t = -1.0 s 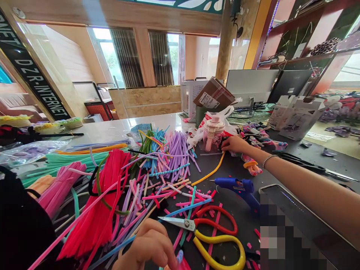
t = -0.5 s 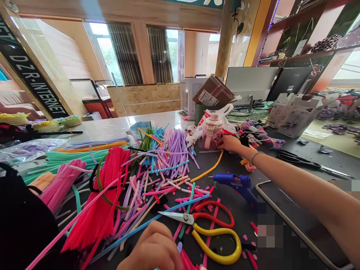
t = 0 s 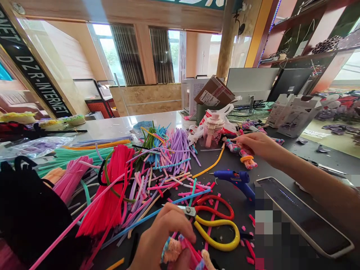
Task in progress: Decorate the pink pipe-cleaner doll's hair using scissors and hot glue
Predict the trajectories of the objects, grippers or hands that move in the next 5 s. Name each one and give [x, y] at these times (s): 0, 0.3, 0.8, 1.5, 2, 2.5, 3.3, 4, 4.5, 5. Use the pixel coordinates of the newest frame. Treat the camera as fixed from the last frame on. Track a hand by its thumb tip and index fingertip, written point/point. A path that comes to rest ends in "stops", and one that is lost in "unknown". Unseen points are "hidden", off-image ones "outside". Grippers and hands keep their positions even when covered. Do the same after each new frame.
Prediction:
blue hot glue gun: [236, 178] [236, 178] [236, 178] [236, 178] [236, 178] [234, 183] [225, 187] [220, 198] [215, 209] [215, 209]
pink pipe-cleaner doll with black hair: [192, 256] outside stops
tiny pale decorative piece: [233, 140] [229, 154] [218, 201] [201, 200] hidden hidden [187, 190] [191, 187] stops
left hand: [181, 244]/[192, 244] [210, 217]/[209, 219] [216, 204]/[219, 203] [200, 202]/[200, 207] [193, 194]/[192, 202] [187, 192]/[186, 199] [188, 190]/[187, 196] [191, 191]/[191, 192] stops
right hand: [235, 137]/[237, 153] [234, 195]/[229, 190] [217, 213]/[216, 202] [254, 225]/[271, 233] [249, 199]/[266, 206] [236, 193]/[242, 190] [233, 187]/[236, 185] unknown

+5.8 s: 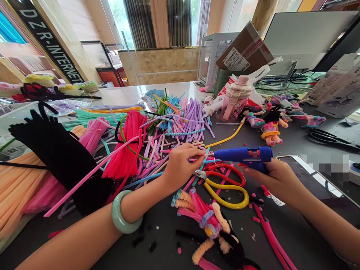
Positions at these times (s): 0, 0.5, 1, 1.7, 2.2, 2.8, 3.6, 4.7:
blue hot glue gun: [249, 156] hidden [240, 159] [237, 160] stops
right hand: [241, 169]/[260, 181] [241, 169]/[262, 182] [242, 171]/[241, 167] [242, 173]/[241, 169] [242, 173]/[241, 169] [241, 172]/[240, 168] [241, 172]/[239, 168] [242, 173]/[244, 173]

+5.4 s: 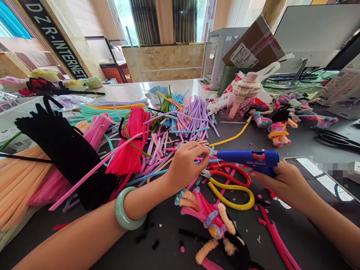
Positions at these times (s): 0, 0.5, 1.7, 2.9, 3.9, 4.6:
right hand: [247, 172]/[258, 179] [247, 172]/[252, 175] [248, 170]/[260, 179] [247, 171]/[262, 182] [246, 172]/[265, 184] [246, 173]/[256, 180]

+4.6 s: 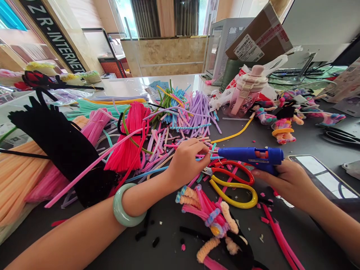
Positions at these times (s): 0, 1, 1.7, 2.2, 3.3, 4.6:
right hand: [250, 171]/[259, 178] [249, 172]/[251, 171] [249, 171]/[249, 168] [249, 172]/[248, 167] [249, 172]/[255, 174] [249, 168]/[274, 183]

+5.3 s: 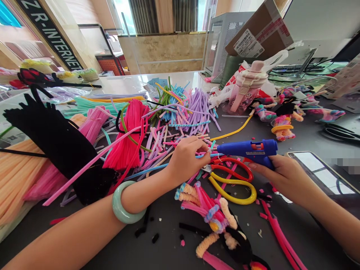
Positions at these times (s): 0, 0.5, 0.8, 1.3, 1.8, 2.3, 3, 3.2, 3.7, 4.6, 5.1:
blue hot glue gun: [253, 149] [254, 149] [257, 147] [258, 145] [258, 144] [259, 141] [266, 138] [263, 138] [261, 139] [255, 144] [255, 144]
left hand: [207, 151]/[208, 156] [207, 149]/[207, 154] [206, 149]/[207, 152] [206, 148]/[207, 153] [206, 149]/[208, 152] [205, 146]/[207, 149] [206, 148]/[209, 151] [206, 148]/[208, 150] [206, 147]/[208, 148] [210, 147]/[211, 148] [210, 147]/[212, 149]
right hand: [248, 164]/[273, 178] [247, 163]/[269, 177] [248, 162]/[263, 173] [251, 160]/[256, 168] [253, 159]/[253, 167] [254, 156]/[254, 167] [266, 152]/[266, 167] [264, 150]/[265, 165] [262, 151]/[260, 164] [256, 157]/[260, 172] [258, 157]/[260, 171]

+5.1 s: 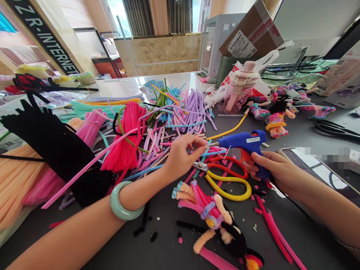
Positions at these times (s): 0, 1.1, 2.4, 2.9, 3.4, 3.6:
blue hot glue gun: [247, 142] [296, 121] outside [338, 112] [327, 117] [328, 117]
left hand: [205, 147]/[207, 148] [215, 141]/[214, 143] [206, 137]/[202, 142] [190, 205]/[178, 193] [198, 204]/[188, 197] [198, 198]/[190, 191]
right hand: [250, 154]/[253, 168] [292, 131]/[281, 144] outside/[343, 131] [321, 118]/[314, 134] [324, 127]/[297, 136] [326, 129]/[297, 137]

